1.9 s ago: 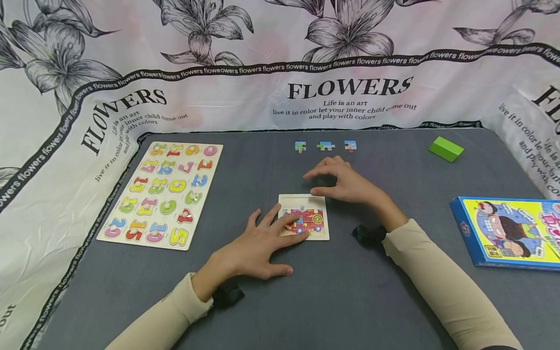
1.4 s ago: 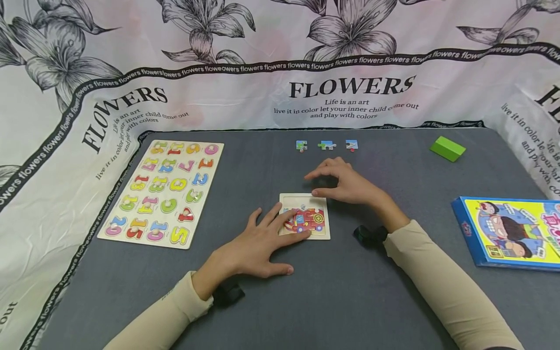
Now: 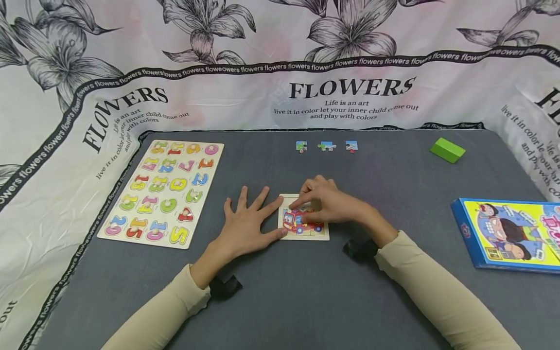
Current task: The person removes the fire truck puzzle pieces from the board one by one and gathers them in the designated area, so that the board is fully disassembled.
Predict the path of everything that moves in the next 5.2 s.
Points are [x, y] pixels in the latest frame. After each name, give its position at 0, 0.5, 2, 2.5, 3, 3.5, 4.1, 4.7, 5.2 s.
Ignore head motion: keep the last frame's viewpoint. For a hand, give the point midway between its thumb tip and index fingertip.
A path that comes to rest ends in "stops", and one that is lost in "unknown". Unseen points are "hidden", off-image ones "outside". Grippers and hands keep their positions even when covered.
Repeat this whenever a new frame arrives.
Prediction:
pink and white truck cab puzzle piece: [291, 217] [291, 217] [292, 217] [291, 216] [291, 215] [294, 211] [301, 197] [307, 174] [304, 168]
right hand: [300, 215] [300, 214] [299, 215] [295, 215] [295, 215] [296, 211] [306, 195] [311, 172] [309, 166]

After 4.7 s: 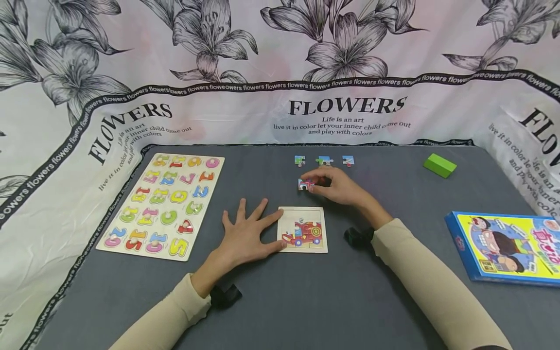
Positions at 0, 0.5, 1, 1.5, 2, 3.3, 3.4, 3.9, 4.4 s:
pink and white truck cab puzzle piece: [305, 186] [303, 180] [302, 179] stops
right hand: [309, 184] [307, 178] [308, 178] [308, 178] [307, 176] [310, 218] [309, 219] stops

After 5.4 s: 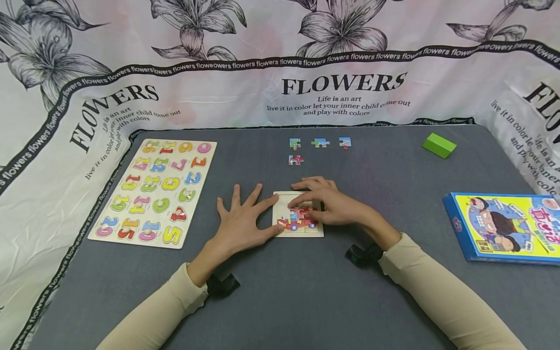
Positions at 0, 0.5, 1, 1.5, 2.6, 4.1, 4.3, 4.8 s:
red truck body puzzle piece: [298, 214] [298, 214] [299, 212] [300, 209] [318, 167] [317, 161] stops
right hand: [302, 210] [300, 211] [300, 213] [301, 211] [321, 164] [325, 162] [322, 176] [312, 213]

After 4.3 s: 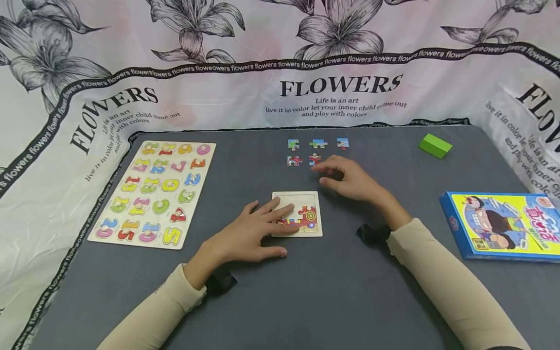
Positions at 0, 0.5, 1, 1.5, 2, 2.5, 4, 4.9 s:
red puzzle piece with yellow hose reel: [310, 215] [310, 215] [310, 215] [309, 215] [308, 210] [308, 212] [308, 214] [313, 201]
right hand: [320, 176] [311, 213] [310, 215] [312, 215] [311, 215] [311, 215] [311, 214] [316, 201]

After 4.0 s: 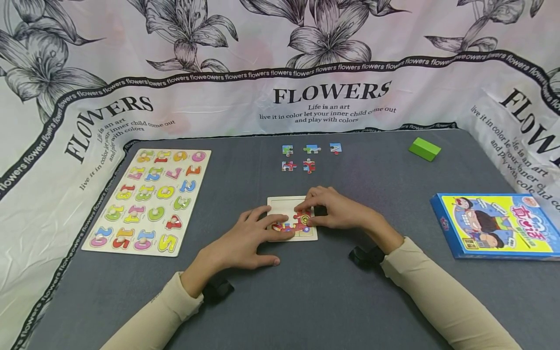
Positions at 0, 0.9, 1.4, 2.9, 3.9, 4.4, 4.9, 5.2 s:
red puzzle piece with yellow hose reel: [303, 218] [307, 205] [322, 184] [333, 167] stops
left hand: [292, 246] [292, 247] [292, 247] [291, 246] [277, 221] unknown
right hand: [305, 218] [310, 205] [325, 184] [337, 163] [305, 200] [290, 225] stops

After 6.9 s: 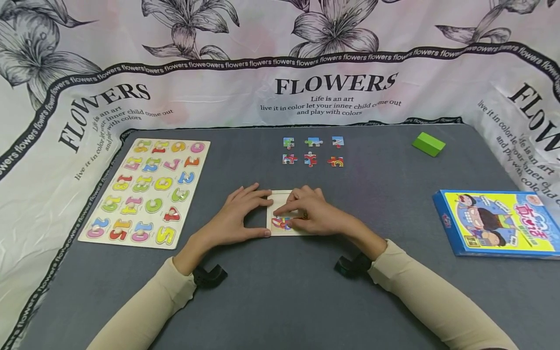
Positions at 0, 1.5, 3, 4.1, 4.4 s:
truck front bumper puzzle piece: [279, 224] [279, 222] [288, 191] [288, 180] [288, 180]
right hand: [287, 219] [284, 220] [293, 192] [294, 179] [296, 181]

